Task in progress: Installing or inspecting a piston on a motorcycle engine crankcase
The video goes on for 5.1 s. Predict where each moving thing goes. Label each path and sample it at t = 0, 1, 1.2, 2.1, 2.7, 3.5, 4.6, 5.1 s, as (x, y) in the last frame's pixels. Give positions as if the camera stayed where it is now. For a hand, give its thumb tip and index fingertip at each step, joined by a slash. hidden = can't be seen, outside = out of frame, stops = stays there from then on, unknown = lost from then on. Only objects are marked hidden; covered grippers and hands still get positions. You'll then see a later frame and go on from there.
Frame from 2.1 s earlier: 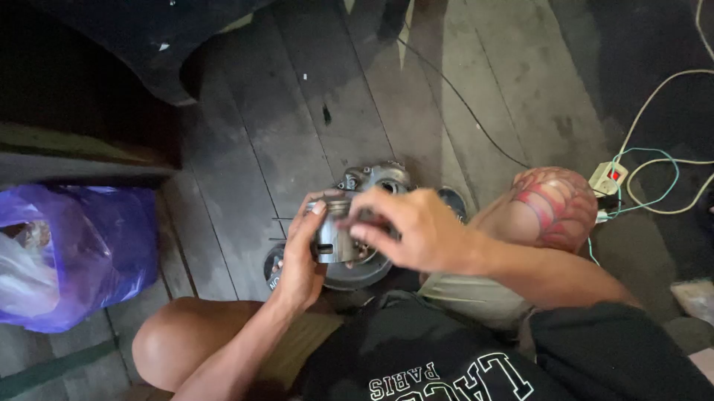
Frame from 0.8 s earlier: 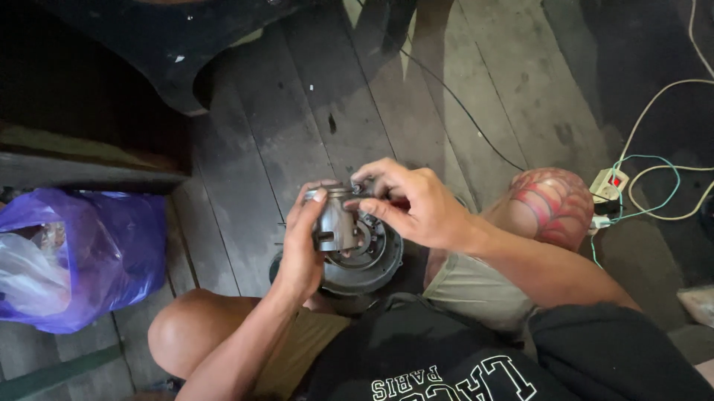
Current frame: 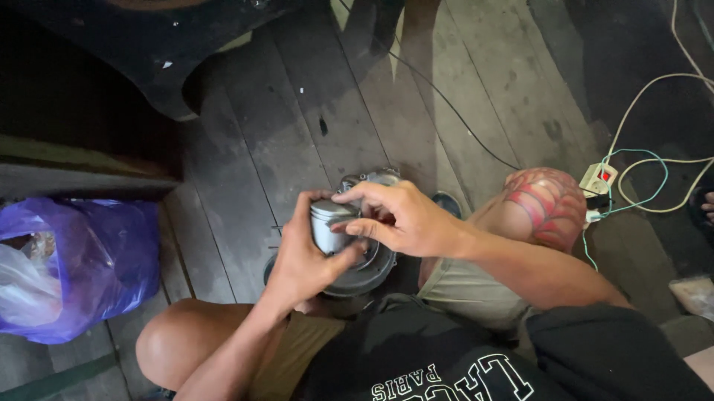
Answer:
silver metal piston: (334, 226) (228, 243) (198, 274) (297, 225) (328, 231) (320, 252) (320, 238) (326, 235)
folded reddish-brown sandpaper: (348, 225) hidden hidden (356, 174) (348, 224) (347, 238) (348, 232) (350, 231)
left hand: (365, 248)/(335, 199) (246, 238)/(217, 198) (210, 271)/(185, 232) (262, 211)/(289, 180) (319, 214)/(339, 192) (316, 231)/(339, 214) (347, 252)/(329, 204) (357, 255)/(333, 201)
right hand: (348, 228)/(337, 202) (263, 252)/(269, 251) (273, 309)/(279, 308) (353, 190)/(353, 177) (353, 228)/(344, 211) (354, 241)/(340, 222) (354, 237)/(345, 213) (351, 237)/(331, 205)

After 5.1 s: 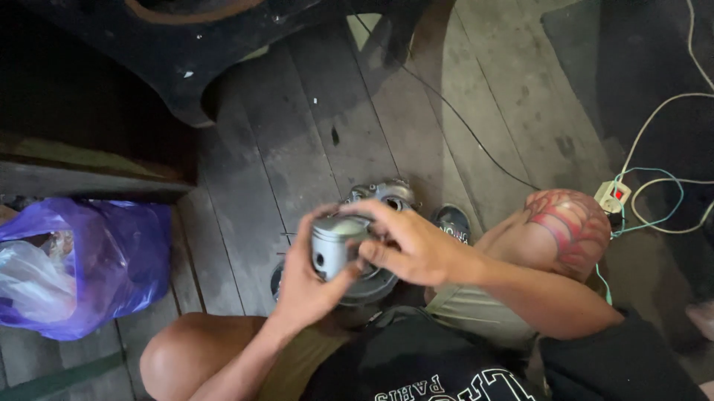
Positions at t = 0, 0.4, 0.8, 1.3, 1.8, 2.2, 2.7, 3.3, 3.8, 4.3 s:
silver metal piston: (336, 245) (247, 229) (250, 233) (249, 232) (339, 259) (339, 251) (336, 249) (349, 248) (336, 255) (332, 259)
folded reddish-brown sandpaper: (359, 242) (316, 213) (275, 186) (226, 154) (360, 224) (351, 238) (354, 233) (349, 254) (354, 255) (356, 259)
left hand: (365, 265)/(344, 212) (260, 233)/(237, 176) (259, 239)/(249, 176) (261, 228)/(261, 197) (340, 241)/(328, 227) (312, 225)/(344, 214) (315, 229)/(341, 211) (372, 275)/(343, 219) (359, 284)/(332, 219) (359, 290)/(334, 224)
right hand: (361, 248)/(341, 215) (271, 228)/(285, 229) (236, 219)/(247, 215) (231, 168)/(236, 162) (376, 223)/(379, 218) (357, 242)/(367, 233) (362, 231)/(367, 213) (361, 256)/(350, 227) (360, 258)/(353, 230) (360, 261)/(352, 233)

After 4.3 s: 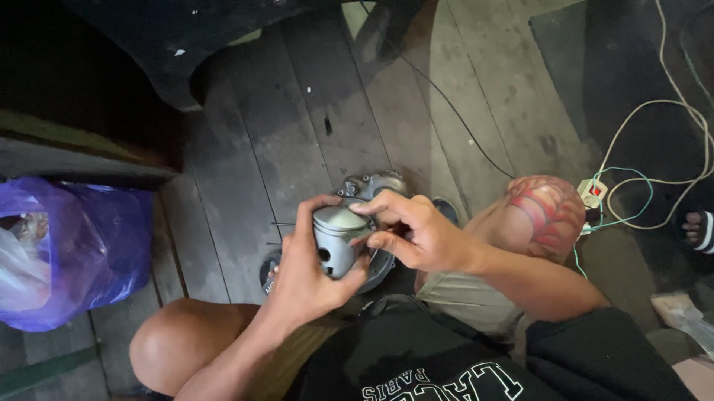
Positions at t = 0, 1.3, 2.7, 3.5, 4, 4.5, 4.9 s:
left hand: (365, 270)/(339, 204) (356, 257)/(322, 200) (361, 266)/(345, 201) (355, 255)/(333, 194) (359, 265)/(335, 200) (364, 263)/(334, 196) (365, 267)/(341, 202)
right hand: (368, 240)/(359, 212) (372, 235)/(354, 221) (361, 235)/(357, 214) (357, 227)/(353, 207) (364, 240)/(360, 211) stops

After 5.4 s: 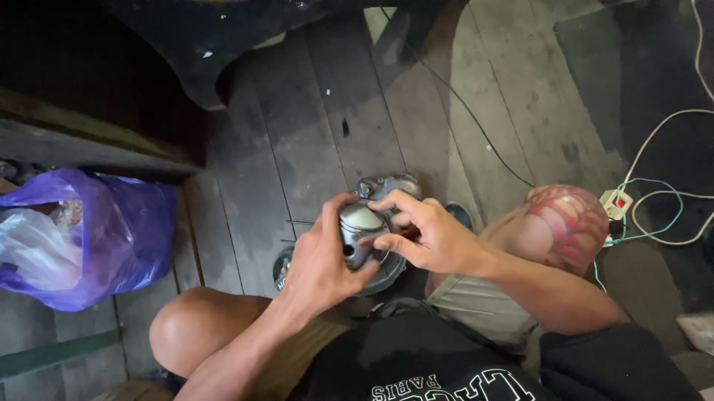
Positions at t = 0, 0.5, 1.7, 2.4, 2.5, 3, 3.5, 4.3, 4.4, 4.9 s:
silver metal piston: (359, 233) (357, 232) (353, 230) (360, 228) (359, 228) (360, 228) (362, 188) (318, 157) (309, 159) (287, 163)
folded reddish-brown sandpaper: (373, 237) (374, 239) (374, 231) (372, 233) (373, 234) (375, 234) (349, 224) (267, 385) (268, 359) (277, 371)
left hand: (375, 263)/(355, 200) (374, 261)/(354, 199) (376, 257)/(362, 200) (381, 253)/(365, 198) (382, 254)/(362, 196) (382, 256)/(363, 196) (378, 225)/(357, 173) (336, 169)/(304, 151) (332, 168)/(293, 153) (309, 167)/(260, 160)
right hand: (376, 242)/(373, 212) (377, 242)/(375, 211) (380, 236)/(377, 208) (379, 237)/(376, 207) (379, 240)/(377, 208) (382, 239)/(377, 208) (349, 240)/(344, 214) outside/(263, 361) (259, 395)/(272, 348) outside/(283, 355)

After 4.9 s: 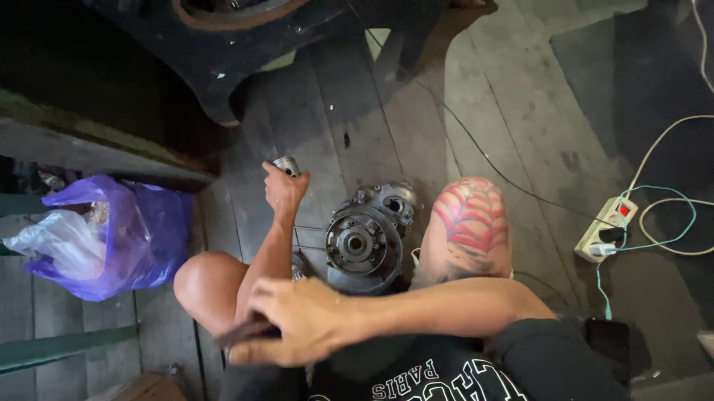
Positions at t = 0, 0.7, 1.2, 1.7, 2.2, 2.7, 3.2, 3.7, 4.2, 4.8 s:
silver metal piston: (288, 168) (282, 168) (283, 170) (281, 165) (284, 162) (283, 161) (282, 160) (309, 162) (338, 189) (332, 192)
folded reddish-brown sandpaper: (245, 333) (254, 340) (256, 335) (257, 323) (260, 343) (263, 339) (265, 335) (331, 171) (350, 165) (350, 180)
left hand: (307, 172)/(264, 165) (303, 171)/(257, 165) (303, 172)/(269, 171) (301, 167)/(267, 168) (306, 164)/(278, 166) (304, 163)/(273, 163) (302, 162)/(274, 163) (332, 176)/(306, 149) (360, 206)/(343, 160) (333, 184)/(335, 169)
right hand: (235, 357)/(258, 327) (239, 363)/(261, 333) (242, 367)/(266, 325) (245, 351)/(268, 312) (250, 371)/(269, 336) (254, 363)/(254, 315) (255, 360)/(251, 312) (335, 178)/(339, 164) (361, 171)/(363, 160) (355, 179)/(363, 181)

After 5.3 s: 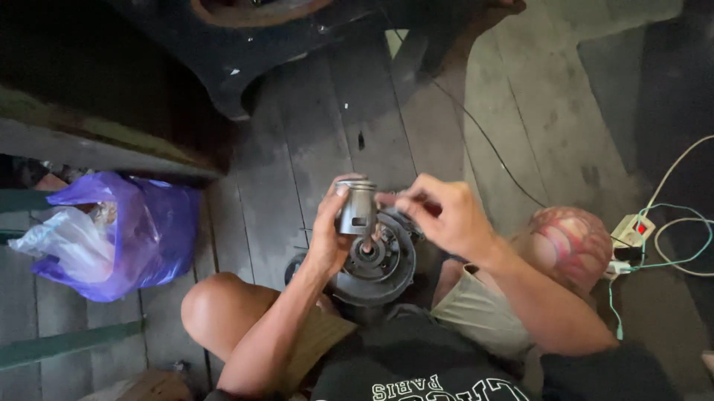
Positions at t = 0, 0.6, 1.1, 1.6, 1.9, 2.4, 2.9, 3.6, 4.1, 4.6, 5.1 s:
silver metal piston: (356, 207) (362, 211) (357, 207) (356, 205) (354, 203) (360, 205) (373, 215) (369, 234) (361, 238) (350, 242) (355, 245)
folded reddish-brown sandpaper: (389, 199) (388, 202) (386, 204) (372, 221) (375, 217) (375, 220) (386, 208) (374, 233) (372, 239) (380, 236) (370, 257)
left hand: (340, 187)/(361, 177) (360, 193)/(371, 179) (350, 188)/(364, 176) (346, 185)/(361, 176) (342, 183)/(359, 172) (347, 187)/(366, 176) (397, 241)/(387, 192) (391, 258)/(374, 207) (383, 260)/(368, 212) (366, 251)/(365, 215) (342, 224)/(364, 207)
right hand: (398, 204)/(407, 210) (396, 205)/(406, 204) (395, 209)/(402, 205) (379, 226)/(388, 224) (386, 216)/(393, 214) (384, 218)/(388, 221) (394, 211)/(384, 191) (383, 237)/(381, 218) (382, 243)/(378, 221) (386, 239)/(388, 230) (375, 261)/(389, 262)

